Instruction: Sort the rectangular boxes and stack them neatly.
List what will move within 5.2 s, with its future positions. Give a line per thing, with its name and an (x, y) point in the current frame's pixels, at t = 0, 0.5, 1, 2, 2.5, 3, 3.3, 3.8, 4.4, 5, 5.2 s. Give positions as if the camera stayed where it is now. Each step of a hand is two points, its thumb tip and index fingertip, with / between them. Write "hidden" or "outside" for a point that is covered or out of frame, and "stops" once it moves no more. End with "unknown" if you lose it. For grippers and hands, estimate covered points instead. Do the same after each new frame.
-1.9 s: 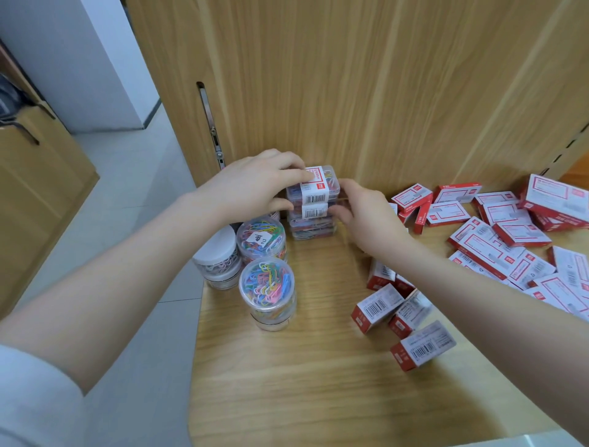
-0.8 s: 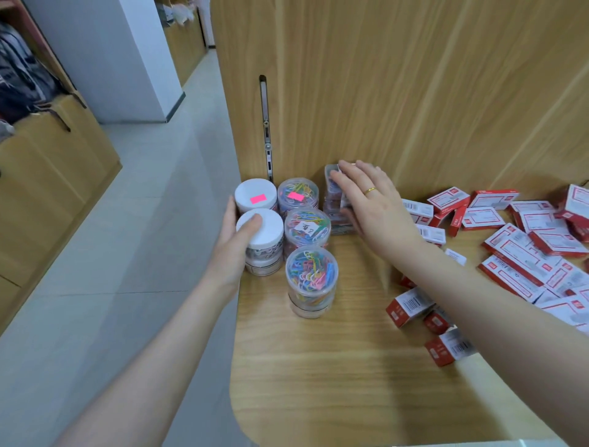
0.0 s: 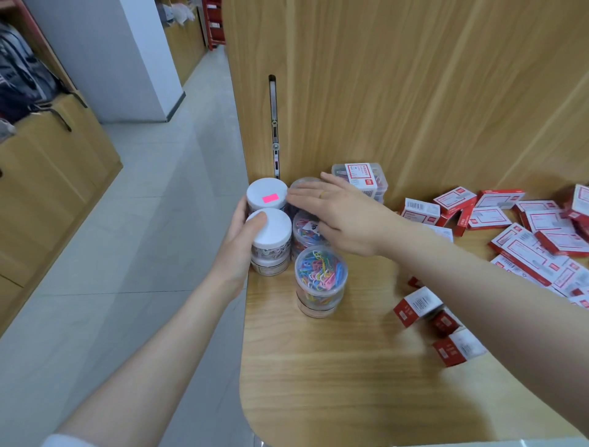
clear rectangular paper clip box: (360, 179) (341, 179) (349, 183) (358, 182) stops
chunky red and white box: (441, 233) (441, 233) (441, 233) (441, 233) (441, 233) (441, 233) (441, 233) (437, 233) (463, 225) stops
chunky red and white box: (427, 272) (427, 272) (427, 272) (433, 269) (465, 272) (452, 268) (452, 268) (452, 268) (453, 267) (455, 255) (440, 249)
chunky red and white box: (418, 306) (418, 306) (418, 306) (412, 293) (412, 285) (412, 285) (412, 285) (412, 285) (412, 285) (415, 277) (411, 269)
chunky red and white box: (452, 282) (452, 282) (452, 282) (457, 281) (485, 289) (462, 291) stops
left hand: (268, 215)/(270, 192) (262, 207)/(232, 178) (346, 291)/(329, 234) (424, 308)/(425, 268) (422, 294)/(440, 276) (406, 246)/(408, 223) (410, 240)/(414, 219) (419, 235)/(411, 222) (427, 234)/(422, 222) (419, 285)/(411, 258) (418, 279)/(391, 243)
right hand: (321, 217)/(286, 191) (340, 202)/(336, 180) (366, 202)/(351, 179) (450, 284)/(417, 251) (469, 305)/(446, 253) (455, 211)/(440, 205) (421, 209)/(411, 194) (423, 203)/(423, 196) (462, 264)/(450, 258) (465, 243)/(455, 243) (450, 245)/(440, 234)

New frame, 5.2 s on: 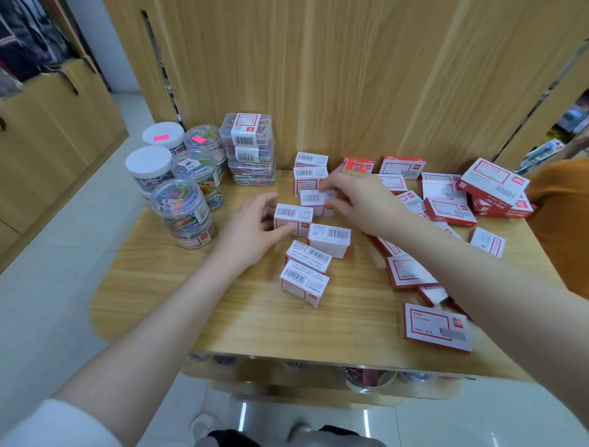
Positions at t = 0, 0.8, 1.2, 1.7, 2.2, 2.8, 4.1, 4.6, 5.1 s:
chunky red and white box: (317, 201) (311, 179) stops
chunky red and white box: (293, 218) (310, 194) stops
chunky red and white box: (329, 240) (329, 240) (329, 240) (328, 239) (337, 250) (337, 238) (330, 223) (329, 219) (310, 206)
chunky red and white box: (308, 256) (308, 256) (308, 256) (308, 256) (307, 258) (290, 244) (289, 224) (312, 242) (314, 227)
left hand: (294, 227)/(281, 194) (318, 212)/(309, 155) (316, 215)/(301, 155) (310, 217)/(283, 161) (303, 266)/(313, 244) (280, 232)/(292, 224) (286, 234)/(292, 194) (313, 252)/(333, 212) (320, 239)/(283, 179)
right hand: (328, 199)/(323, 189) (325, 186)/(319, 147) (350, 199)/(332, 176) (329, 246)/(325, 232) (348, 239)/(349, 223) (335, 251)/(335, 226) (335, 229)/(329, 203) (327, 229)/(327, 202) (323, 211)/(317, 177)

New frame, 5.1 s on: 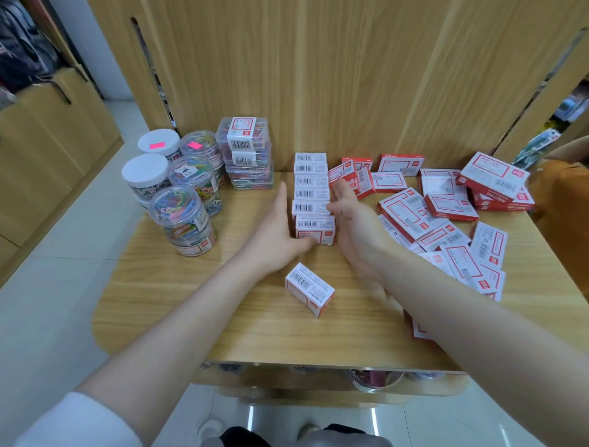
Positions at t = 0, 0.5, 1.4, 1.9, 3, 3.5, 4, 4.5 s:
chunky red and white box: (309, 288) (309, 288) (322, 255) (306, 242) (309, 245) (305, 245) stops
left hand: (321, 241)/(282, 181) (313, 238)/(314, 181) (291, 212)/(303, 192) (289, 189)/(328, 191) (271, 163)/(290, 169) (284, 174)/(325, 178) (324, 272)/(299, 183) (327, 217)/(301, 159)
right hand: (324, 212)/(316, 178) (314, 208)/(309, 172) (324, 255)/(328, 233) (288, 255)/(325, 191) (348, 162)/(325, 159) (321, 182)/(309, 179) (326, 225)/(320, 192) (367, 178)/(354, 168)

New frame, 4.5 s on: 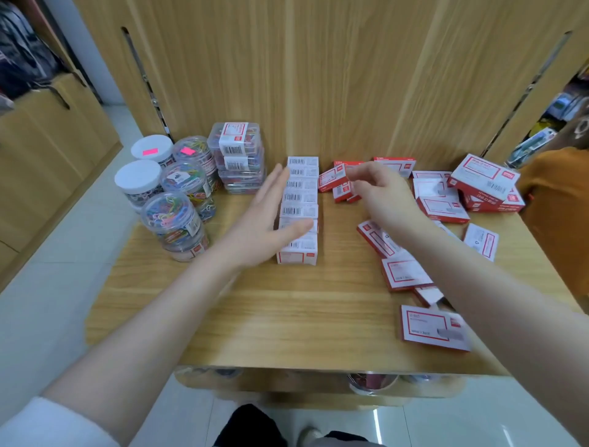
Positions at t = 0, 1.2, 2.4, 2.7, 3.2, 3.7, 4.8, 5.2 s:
small red and white staple box: (332, 176) (397, 169) (397, 169) (402, 168) (401, 180) (399, 193) stops
small red and white staple box: hidden (347, 185) (351, 164) (349, 157) (333, 162) (343, 151) (342, 171) (343, 176)
small red and white staple box: hidden (361, 163) (361, 163) (361, 163) (349, 167) (363, 136) (342, 160) (346, 166)
left hand: (318, 221)/(292, 163) (344, 188)/(336, 166) (346, 167)/(347, 160) (352, 152)/(346, 137) (335, 148)/(330, 143) (331, 140)/(332, 127) (333, 162)/(335, 148) (339, 165)/(335, 157)
right hand: (358, 181)/(345, 172) (406, 177)/(382, 168) (392, 178)/(395, 168) (399, 174)/(401, 164) (364, 167)/(354, 158) (368, 146)/(364, 144) (344, 167)/(349, 152) (392, 154)/(386, 152)

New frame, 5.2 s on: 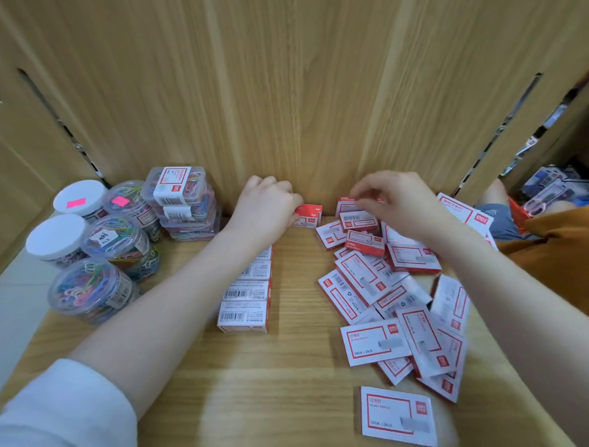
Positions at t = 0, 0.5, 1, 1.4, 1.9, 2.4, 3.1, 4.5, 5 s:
small red and white staple box: (364, 242) (364, 242) (364, 242) (364, 242) (364, 242) (360, 251) (298, 223) (308, 222) (312, 225)
small red and white staple box: (359, 220) (359, 220) (359, 237) (337, 249) (276, 251) (286, 234) (279, 229) (292, 222) (309, 228)
left hand: (301, 208)/(299, 196) (304, 210)/(294, 200) (305, 206)/(308, 192) (316, 204)/(321, 194) (305, 216)/(316, 205) (308, 213)/(310, 197) (297, 219)/(301, 202) (307, 225)/(305, 205) (320, 231)/(323, 199)
right hand: (356, 199)/(351, 196) (361, 228)/(357, 214) (349, 230)/(341, 211) (340, 233)/(341, 224) (339, 221)/(330, 204) (359, 257)/(354, 232) (313, 223)/(319, 216) (306, 226)/(327, 213) (371, 241)/(354, 228)

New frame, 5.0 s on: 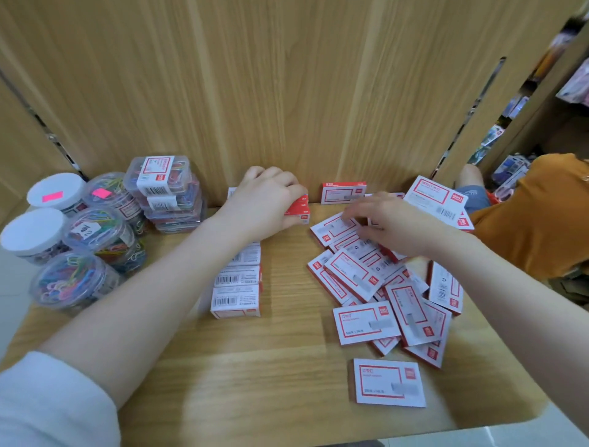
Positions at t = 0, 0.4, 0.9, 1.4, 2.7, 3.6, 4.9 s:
flat red and white staple box: (333, 228) (334, 230) (338, 190) (344, 208) (340, 210) (347, 192) (357, 192)
flat red and white staple box: (354, 274) (354, 274) (354, 274) (354, 274) (364, 224) (340, 205) (355, 203)
flat red and white staple box: (350, 243) (350, 243) (350, 243) (350, 243) (350, 243) (350, 243) (337, 221)
left hand: (306, 217)/(308, 185) (327, 229)/(323, 211) (337, 191)/(333, 180) (347, 202)/(342, 189) (337, 209)/(333, 196) (328, 199)/(332, 184) (343, 207)/(346, 193)
right hand: (356, 224)/(339, 213) (337, 229)/(323, 209) (370, 192)/(356, 175) (409, 219)/(389, 222) (375, 219)/(364, 205) (365, 232)/(356, 227) (383, 237)/(372, 235)

